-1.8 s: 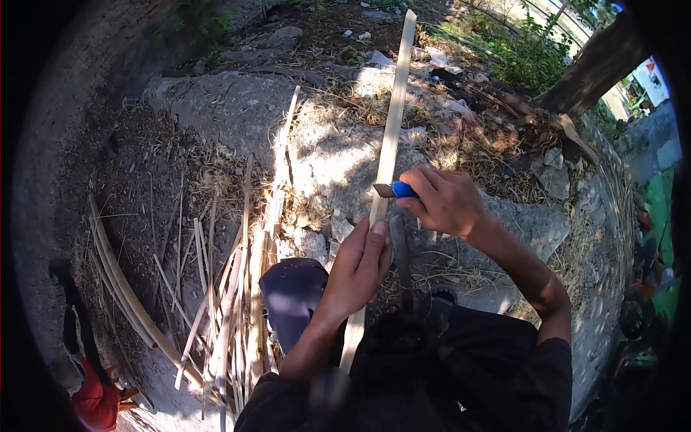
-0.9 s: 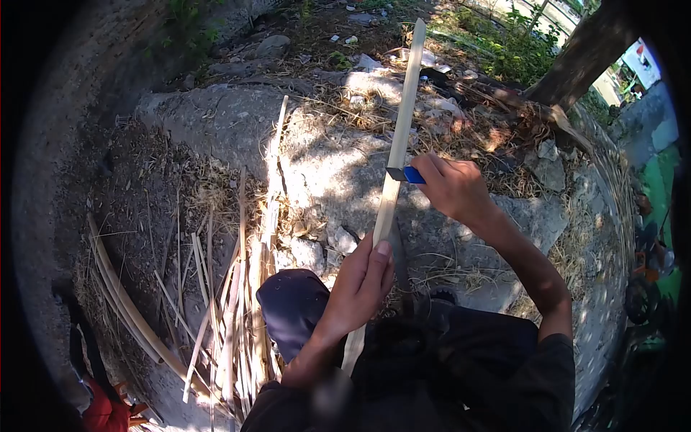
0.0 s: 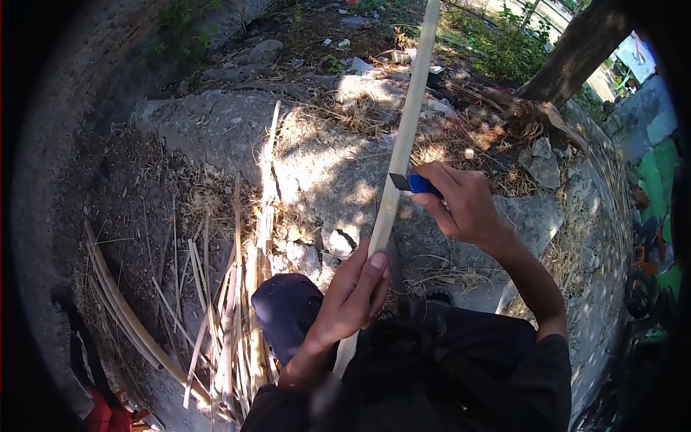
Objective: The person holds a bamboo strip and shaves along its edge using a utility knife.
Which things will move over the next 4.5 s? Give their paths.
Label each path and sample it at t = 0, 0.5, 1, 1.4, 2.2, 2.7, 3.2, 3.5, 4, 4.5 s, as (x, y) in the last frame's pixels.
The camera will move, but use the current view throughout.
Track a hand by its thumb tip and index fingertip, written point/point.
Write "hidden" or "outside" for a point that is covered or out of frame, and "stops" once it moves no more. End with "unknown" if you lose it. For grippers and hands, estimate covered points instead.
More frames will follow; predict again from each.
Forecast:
long pale bamboo strip: (390, 197) (398, 198) (391, 194) (383, 199) (400, 198) (350, 218) (369, 204) stops
blue utility knife: (425, 186) (435, 189) (429, 182) (422, 174) (470, 92) (442, 140) (398, 223) (394, 212) (427, 178) (399, 210)
left hand: (379, 254)/(386, 274) (384, 263)/(393, 273) (380, 263)/(388, 273) (375, 258)/(385, 265) (382, 275)/(388, 285) (348, 243)/(363, 262) (364, 261)/(378, 264) (364, 254)/(373, 259) (366, 257)/(374, 268) (370, 261)/(366, 264)
right hand: (418, 193)/(423, 171) (422, 204)/(427, 179) (419, 195)/(424, 170) (413, 187)/(419, 164) (457, 90)/(460, 80) (435, 110)/(415, 119) (386, 239)/(397, 215) (383, 224)/(396, 204) (410, 187)/(420, 171) (387, 226)/(398, 205)

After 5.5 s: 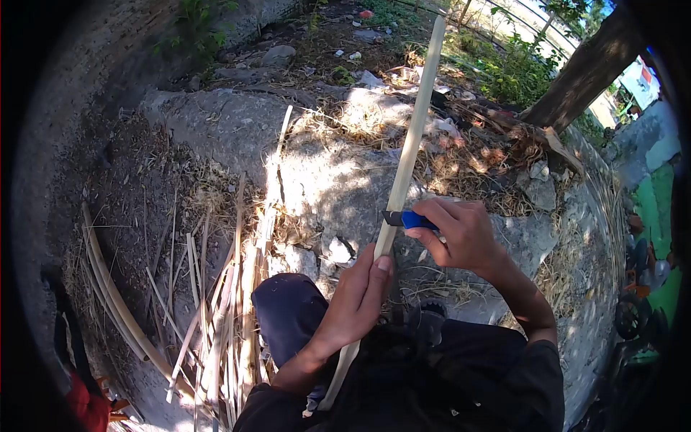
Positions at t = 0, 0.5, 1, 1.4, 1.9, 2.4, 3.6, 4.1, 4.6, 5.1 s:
long pale bamboo strip: (393, 215) (411, 231) (396, 214) (431, 182) (433, 156) (413, 156) (397, 172) stops
blue utility knife: (419, 220) (474, 153) (443, 185) (482, 147) (467, 170) (419, 240) (412, 248) (419, 226) (413, 248) (414, 248)
left hand: (384, 258)/(392, 267) (398, 275)/(404, 285) (373, 230)/(405, 239) (395, 248)/(414, 251) (392, 241)/(403, 259) (371, 230)/(400, 236) (396, 269)/(393, 274) (399, 257)/(408, 268) (398, 260)/(402, 277) (391, 256)/(395, 279)
right hand: (409, 234)/(418, 214) (463, 154)/(465, 147) (418, 187)/(416, 173) (459, 134)/(456, 132) (457, 181)/(453, 163) (408, 254)/(411, 232) (403, 262)/(406, 238) (408, 238)/(415, 216) (407, 261)/(410, 237) (406, 263)/(408, 242)

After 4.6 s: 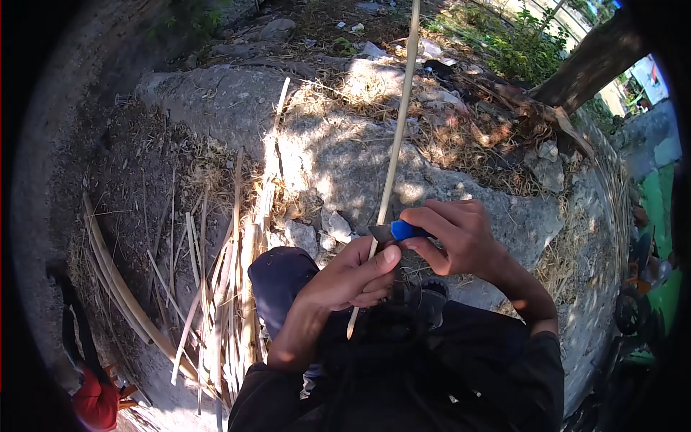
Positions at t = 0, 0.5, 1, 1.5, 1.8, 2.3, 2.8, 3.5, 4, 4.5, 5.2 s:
long pale bamboo strip: (396, 146) (396, 145) (398, 143) (408, 133) (408, 129) (406, 131) (408, 143) (405, 144) (403, 144) (395, 144) (393, 143)
blue utility knife: (410, 230) (412, 230) (412, 236) (412, 245) (411, 251) (408, 248) (441, 227) (413, 231) (410, 239) (408, 242) (402, 239)
left hand: (393, 244)/(397, 262) (385, 239)/(390, 263) (381, 247)/(393, 269) (382, 259)/(389, 279) (390, 268)/(399, 277) (389, 266)/(397, 279) (387, 266)/(394, 277) (389, 258)/(411, 245) (384, 258)/(407, 261) (382, 257)/(405, 262) (391, 251)/(394, 264)
right hand: (404, 244)/(408, 217) (403, 246)/(405, 224) (407, 249)/(407, 226) (403, 261)/(406, 236) (401, 267)/(405, 239) (399, 265)/(402, 234) (435, 236)/(426, 216) (415, 233)/(411, 233) (404, 251)/(395, 222) (402, 250)/(390, 216) (412, 248)/(396, 220)

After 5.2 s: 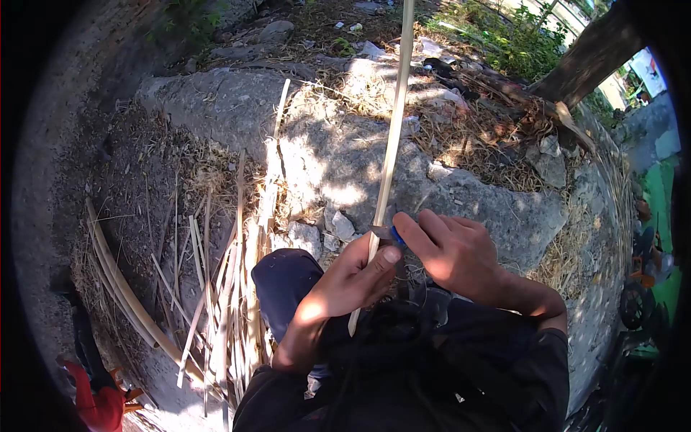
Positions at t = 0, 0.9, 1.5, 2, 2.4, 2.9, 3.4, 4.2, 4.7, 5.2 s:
long pale bamboo strip: (394, 140) (283, 147) (234, 173) (230, 196) (254, 160) (298, 165) (410, 148) (315, 65) (298, 53) (303, 26)
blue utility knife: (405, 237) (395, 242) (380, 270) (418, 224) (441, 198) (473, 197) (464, 206) (397, 216) (409, 197) (409, 196)
left hand: (394, 249)/(397, 262) (310, 185)/(327, 178) (236, 176)/(264, 200) (184, 159)/(206, 195) (139, 112)/(159, 147) (72, 116)/(83, 148) (65, 179)/(85, 159) (358, 135)/(370, 107) (363, 131)/(368, 106) (372, 131)/(386, 107)
right hand: (415, 246)/(399, 218) (374, 268)/(367, 240) (365, 291)/(356, 285) (405, 238)/(399, 239) (428, 208)/(420, 211) (461, 204)/(457, 207) (456, 202)/(452, 208) (381, 209)/(366, 211) (395, 181)/(376, 183) (380, 195)/(373, 193)

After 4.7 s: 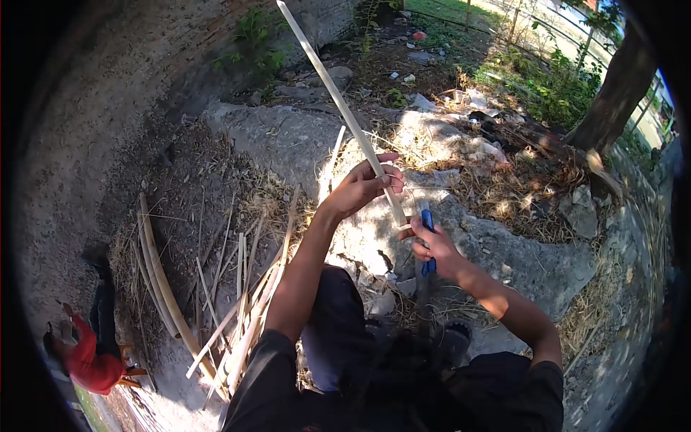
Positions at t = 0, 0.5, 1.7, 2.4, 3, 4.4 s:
long pale bamboo strip: (345, 111) (347, 93) (412, 99) (444, 80) (461, 66) (482, 64)
blue utility knife: (428, 235) (425, 233) (460, 100) (464, 99) (478, 91) (486, 91)
left hand: (391, 177)/(398, 158) (391, 177)/(405, 159) (397, 143)/(413, 179) (411, 153)/(415, 191) (408, 160)/(410, 200) (435, 186)/(417, 208)
right hand: (416, 221)/(402, 222) (400, 229)/(397, 229) (445, 67)/(426, 71) (443, 73)/(435, 70) (459, 63)/(451, 58) (487, 64)/(460, 56)

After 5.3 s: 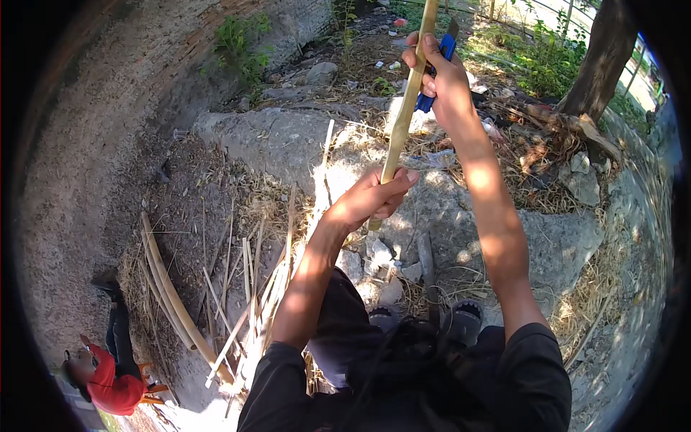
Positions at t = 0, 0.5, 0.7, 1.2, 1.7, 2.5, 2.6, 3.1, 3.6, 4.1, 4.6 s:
long pale bamboo strip: (426, 30) (475, 14) (455, 17) (408, 30) (436, 25) (525, 37) (511, 30) (464, 20) (375, 67) stops
blue utility knife: (438, 67) (485, 51) (468, 58) (425, 73) (450, 66) (515, 62) (512, 59) (503, 62) (436, 175) (414, 193) (414, 190)
left hand: (416, 172)/(391, 186) (440, 205)/(407, 212) (440, 201)/(408, 209) (421, 170)/(397, 178) (425, 182)/(407, 184) (427, 201)/(445, 221) (428, 207)/(438, 220) (423, 210)/(423, 215) (412, 205)/(401, 196) (404, 214)/(398, 184) (399, 209)/(394, 180)
right hand: (431, 36)/(407, 43) (483, 21)/(458, 19) (464, 27)/(438, 27) (410, 41)/(387, 55) (440, 31)/(417, 39) (545, 27)/(517, 0) (532, 24)/outside (495, 24)/(479, 21) (413, 190)/(425, 156) (393, 212)/(403, 185) (396, 208)/(402, 179)

